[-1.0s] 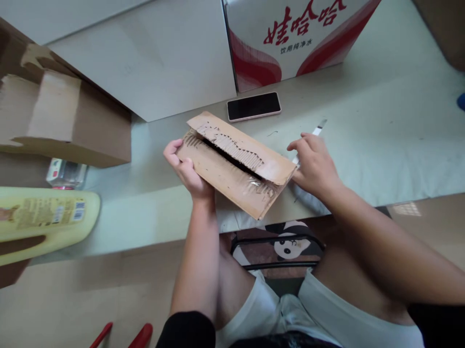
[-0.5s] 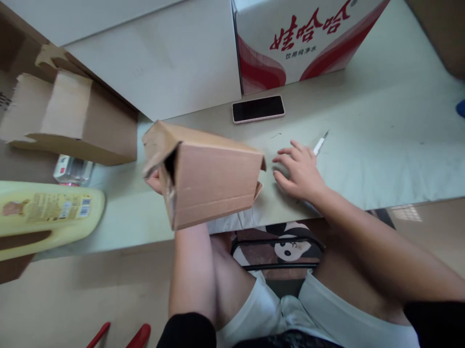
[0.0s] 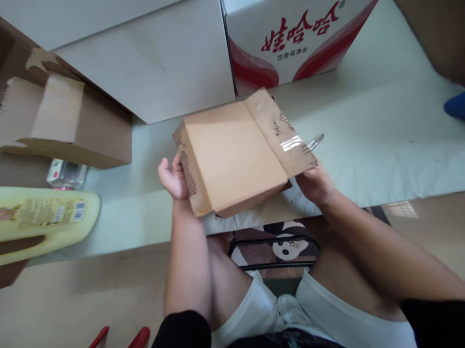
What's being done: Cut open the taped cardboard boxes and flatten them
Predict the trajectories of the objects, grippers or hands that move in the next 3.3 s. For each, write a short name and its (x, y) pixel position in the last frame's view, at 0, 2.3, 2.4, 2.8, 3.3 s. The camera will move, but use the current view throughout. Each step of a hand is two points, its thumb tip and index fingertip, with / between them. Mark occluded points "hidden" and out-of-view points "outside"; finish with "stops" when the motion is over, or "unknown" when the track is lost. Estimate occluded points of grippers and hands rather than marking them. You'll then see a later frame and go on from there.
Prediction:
small brown cardboard box: (240, 155) (216, 152) (217, 154) (219, 143) (238, 161)
left hand: (163, 154)/(193, 149) (154, 158)/(173, 142) (144, 153)/(171, 143) (159, 154)/(169, 152) (164, 154)/(178, 151)
right hand: (293, 171)/(279, 150) (280, 159)/(281, 152) (281, 158)/(282, 155) (295, 152)/(286, 151) (267, 197)/(267, 204)

